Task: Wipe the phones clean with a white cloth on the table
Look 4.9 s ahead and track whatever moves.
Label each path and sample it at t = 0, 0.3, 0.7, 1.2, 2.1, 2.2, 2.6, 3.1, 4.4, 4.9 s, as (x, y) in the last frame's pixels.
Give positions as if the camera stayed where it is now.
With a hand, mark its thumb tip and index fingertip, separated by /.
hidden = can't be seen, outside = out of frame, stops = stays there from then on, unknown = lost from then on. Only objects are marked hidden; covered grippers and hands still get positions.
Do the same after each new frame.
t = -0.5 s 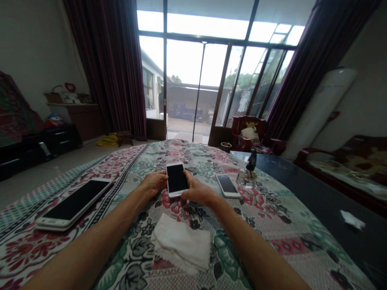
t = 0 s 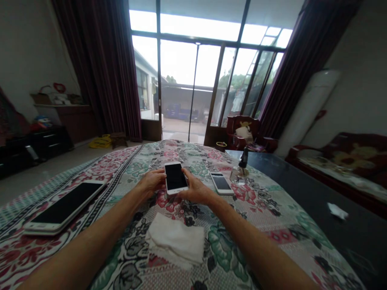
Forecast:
white smartphone: (175, 178) (205, 178) (221, 179) stops
white smartphone: (68, 205) (68, 205) (68, 205) (68, 205) (68, 205) (68, 205) (68, 205) (86, 197) (114, 184) (165, 188)
left hand: (169, 177)/(172, 171) (202, 177)/(202, 173) (215, 179)/(215, 176) (217, 172)/(214, 174) (208, 178)/(209, 174) (197, 177)/(198, 171) (102, 180)/(102, 169) (72, 195)/(79, 188) (94, 182)/(97, 170) (156, 189)/(160, 177)
right hand: (179, 196)/(176, 170) (213, 196)/(207, 172) (232, 194)/(223, 176) (232, 192)/(225, 177) (232, 192)/(227, 179) (230, 187)/(225, 176) (152, 204)/(143, 195) (82, 207)/(76, 201) unknown

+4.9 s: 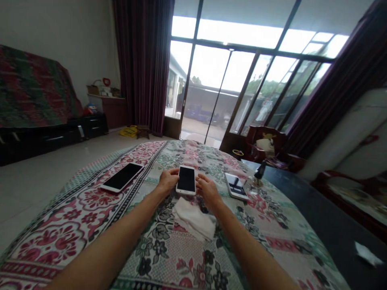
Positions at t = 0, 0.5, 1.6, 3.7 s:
white smartphone: (186, 180) (193, 186) stops
white cloth: (195, 218) (195, 218) (195, 218) (182, 213)
left hand: (181, 179)/(184, 171) (186, 184)/(190, 177) (183, 182)/(188, 178) (183, 181)/(186, 175)
right hand: (196, 178)/(196, 174) (205, 186)/(201, 180) (202, 188)/(199, 183) (180, 220)/(177, 210)

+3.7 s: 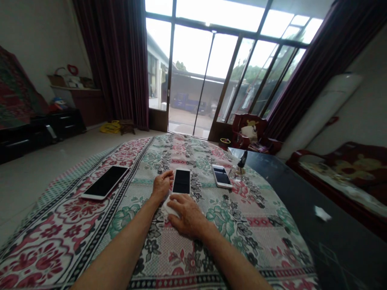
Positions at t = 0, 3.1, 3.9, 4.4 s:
white cloth: (172, 209) (179, 171) (179, 176) (181, 171)
left hand: (171, 178)/(174, 171) (174, 197)/(174, 178) (174, 198)/(177, 181) unknown
right hand: (170, 217)/(166, 208) (182, 173)/(174, 171) (185, 180)/(175, 178) (184, 173)/(177, 170)

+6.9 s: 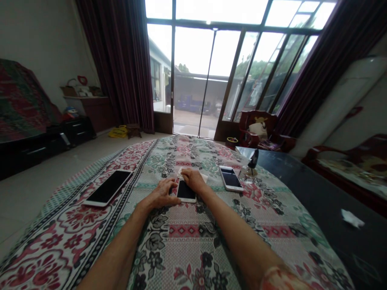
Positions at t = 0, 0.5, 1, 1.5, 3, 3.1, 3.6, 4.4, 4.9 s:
white cloth: (183, 173) (183, 182) (185, 193) (187, 194) (194, 187) (194, 187) (186, 190) (187, 180) (188, 183)
right hand: (183, 175)/(180, 178) (182, 185)/(179, 187) (188, 197)/(181, 197) (189, 198)/(182, 199) (198, 190)/(193, 191) (198, 191)/(193, 192) (188, 192)/(183, 193) (190, 181)/(185, 182) (191, 185)/(184, 185)

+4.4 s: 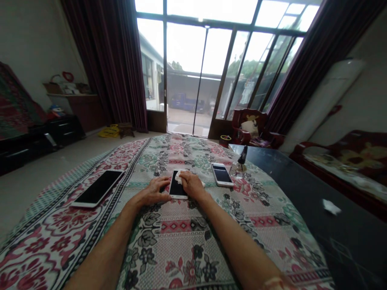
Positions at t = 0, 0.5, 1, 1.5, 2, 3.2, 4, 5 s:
white cloth: (180, 177) (180, 180) (178, 185) (177, 171) (173, 188) (173, 183) (174, 193) (176, 195)
right hand: (182, 178)/(177, 179) (183, 182)/(177, 183) (182, 189)/(175, 190) (178, 173)/(172, 172) (176, 194)/(168, 191) (177, 187)/(168, 185) (175, 197)/(167, 195) (174, 199)/(170, 201)

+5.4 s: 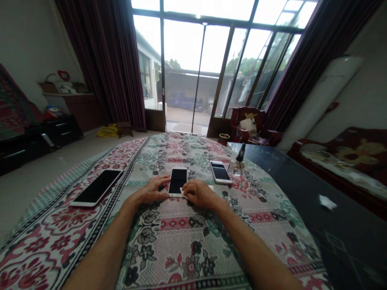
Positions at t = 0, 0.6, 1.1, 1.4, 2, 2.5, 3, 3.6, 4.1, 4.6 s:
white cloth: (183, 191) (177, 188) (198, 193) (200, 190) (195, 190) (192, 174) (195, 187) (180, 193) (175, 192) (180, 190)
right hand: (186, 195)/(183, 200) (177, 191)/(176, 195) (175, 194)/(172, 194) (179, 187)/(173, 185) (171, 191)/(168, 188) (177, 174)/(172, 175) (174, 193)/(166, 189) (187, 197)/(177, 197) (178, 198)/(171, 198) (185, 194)/(178, 197)

